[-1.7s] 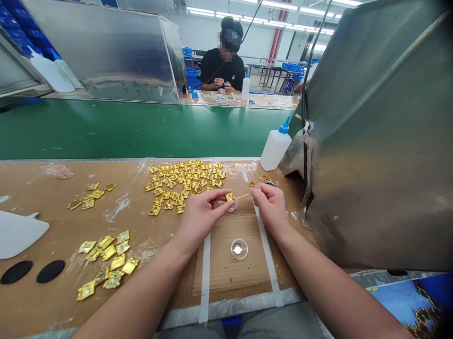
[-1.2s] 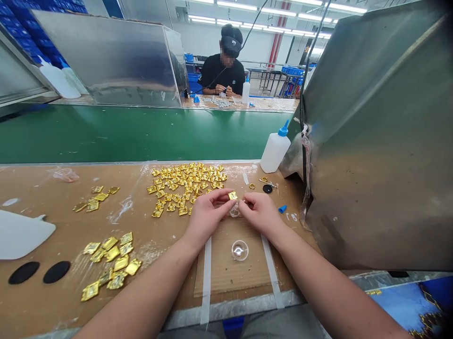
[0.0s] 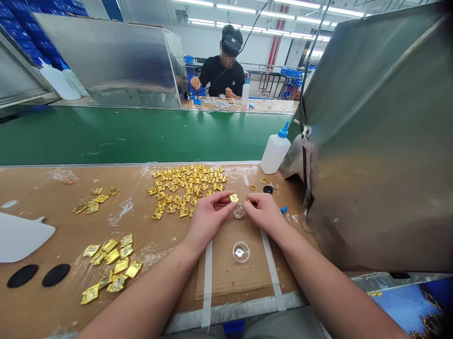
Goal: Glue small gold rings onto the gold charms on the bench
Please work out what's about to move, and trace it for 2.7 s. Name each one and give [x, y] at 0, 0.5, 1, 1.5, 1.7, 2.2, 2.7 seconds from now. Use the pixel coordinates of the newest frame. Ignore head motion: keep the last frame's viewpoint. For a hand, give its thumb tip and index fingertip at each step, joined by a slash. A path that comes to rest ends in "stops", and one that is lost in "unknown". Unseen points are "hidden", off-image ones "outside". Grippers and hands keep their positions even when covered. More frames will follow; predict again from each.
right hand: [245, 204]/[256, 210] [254, 191]/[264, 203] [251, 191]/[259, 204] stops

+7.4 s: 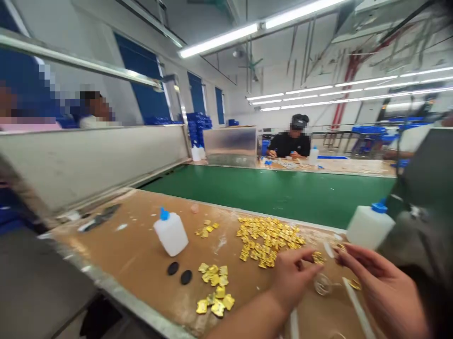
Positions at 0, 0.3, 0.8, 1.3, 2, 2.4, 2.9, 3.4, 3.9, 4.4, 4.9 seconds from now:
square gold charm: [318, 257] [315, 257] [318, 258] [318, 258] [321, 261] [312, 252] [311, 251] [312, 252] [317, 260] [320, 266] [319, 264]
small gold ring: [340, 248] [333, 248] [331, 247] [332, 249] [338, 254] [336, 249] [335, 251] [328, 254] [337, 258] [337, 249] [341, 249]
left hand: [321, 266]/[316, 250] [317, 262]/[312, 248] [322, 268]/[316, 251] [321, 267]/[314, 249] [325, 268]/[320, 251] [316, 259]/[309, 244] [315, 258]/[309, 244] [317, 261]/[310, 245] [324, 266]/[319, 257] [328, 276]/[320, 260] [327, 274]/[319, 259]
right hand: [336, 251]/[340, 244] [346, 252]/[341, 243] [346, 257]/[340, 245] [343, 256]/[339, 246] [342, 253]/[340, 247] [341, 255]/[340, 245] [337, 258]/[340, 255] [333, 262]/[335, 254] [343, 256]/[343, 251] [342, 252]/[341, 246] [346, 252]/[346, 248]

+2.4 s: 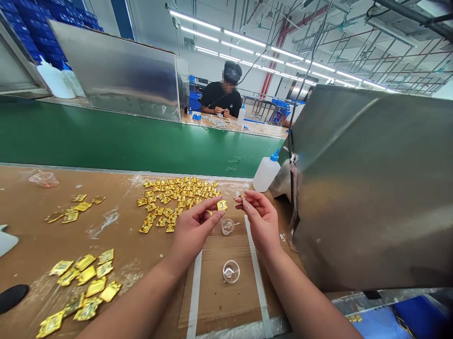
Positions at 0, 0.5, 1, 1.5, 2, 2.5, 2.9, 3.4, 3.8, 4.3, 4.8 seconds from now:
square gold charm: [222, 205] [221, 205] [222, 205] [226, 211] [228, 216] [227, 214] [219, 205] [221, 207] [221, 207] [223, 209] [223, 212]
small gold ring: [241, 198] [240, 200] [234, 204] [241, 205] [242, 197] [246, 197] [234, 205] [230, 212] [231, 206] [235, 202] [232, 208]
left hand: [223, 211]/[221, 198] [223, 211]/[221, 198] [224, 213]/[222, 199] [229, 216]/[228, 207] [232, 223]/[229, 210] [232, 221]/[229, 209] [223, 212]/[220, 200] [226, 215]/[223, 201] [225, 212]/[222, 200] [226, 216]/[224, 204] [227, 220]/[226, 208]
right hand: [244, 202]/[245, 194] [240, 206]/[244, 201] [236, 210]/[240, 202] [246, 203]/[247, 198] [246, 199]/[246, 194] [249, 199]/[250, 194] [240, 203]/[238, 196] [230, 213]/[230, 203] [233, 211]/[234, 203] [237, 207]/[239, 201] [233, 209]/[234, 203]

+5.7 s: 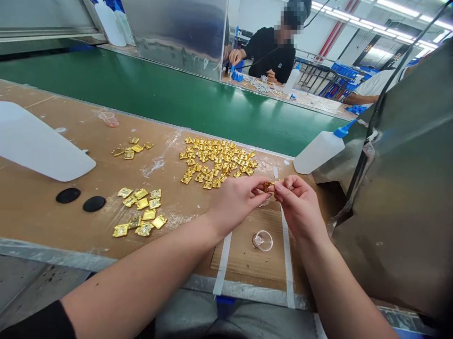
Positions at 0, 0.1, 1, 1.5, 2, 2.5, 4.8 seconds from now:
small gold ring: [273, 186] [271, 186] [271, 184] [272, 182] [263, 183] [269, 184] hidden
left hand: [271, 194]/[275, 185] [271, 194]/[275, 185] [267, 189]/[273, 178] [272, 188]/[271, 181] [272, 186]/[265, 179] [278, 191]/[271, 183] unknown
right hand: [275, 185]/[287, 188] [274, 185]/[287, 188] [273, 183]/[281, 182] [272, 187]/[279, 184] [293, 178]/[284, 183] [280, 192]/[278, 178] [278, 191]/[270, 181]

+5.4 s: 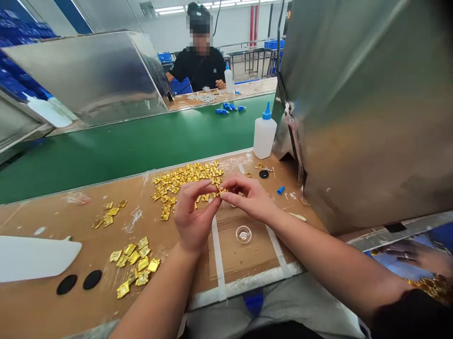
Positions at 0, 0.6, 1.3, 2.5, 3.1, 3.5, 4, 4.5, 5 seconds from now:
square gold charm: [219, 191] [227, 197] [226, 197] [236, 195] [236, 197] [237, 196] [235, 196] [231, 193] [216, 187]
small gold ring: hidden [227, 192] [226, 192] [235, 191] [236, 193] [236, 193] [234, 192] [229, 189] [216, 184]
left hand: [221, 196]/[208, 181] [228, 206]/[215, 190] [225, 208]/[215, 197] [224, 207]/[218, 198] [223, 208]/[217, 202] [224, 208]/[217, 204] [222, 207]/[211, 207] [222, 209]/[203, 205] [221, 203]/[220, 185]
right hand: [219, 195]/[219, 189] [221, 213]/[228, 198] [224, 214]/[229, 203] [225, 212]/[230, 206] [225, 214]/[231, 208] [226, 211]/[232, 209] [226, 212]/[231, 207] [226, 209]/[228, 203] [226, 202]/[228, 194]

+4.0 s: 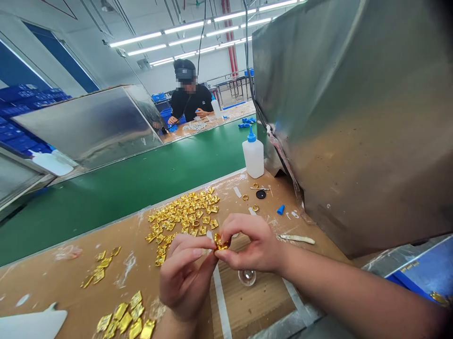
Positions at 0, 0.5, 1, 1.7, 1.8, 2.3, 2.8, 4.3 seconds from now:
square gold charm: [221, 244] [213, 244] [194, 244] [207, 235] [206, 235] [227, 205] [215, 227] [215, 227]
small gold ring: [220, 239] [212, 239] [194, 240] [207, 232] [206, 233] [227, 203] [215, 225] [215, 225]
left hand: [217, 247]/[200, 256] [217, 249]/[188, 260] [214, 244]/[210, 224] [212, 237]/[214, 224] [208, 237]/[212, 223] [192, 224]/[198, 217] [173, 248]/[182, 235] [207, 219]/[210, 211]
right hand: [218, 258]/[224, 250] [218, 254]/[221, 243] [220, 241]/[221, 232] [217, 238]/[218, 225] [217, 240]/[217, 226] [235, 206]/[238, 202] [235, 206]/[236, 206] unknown

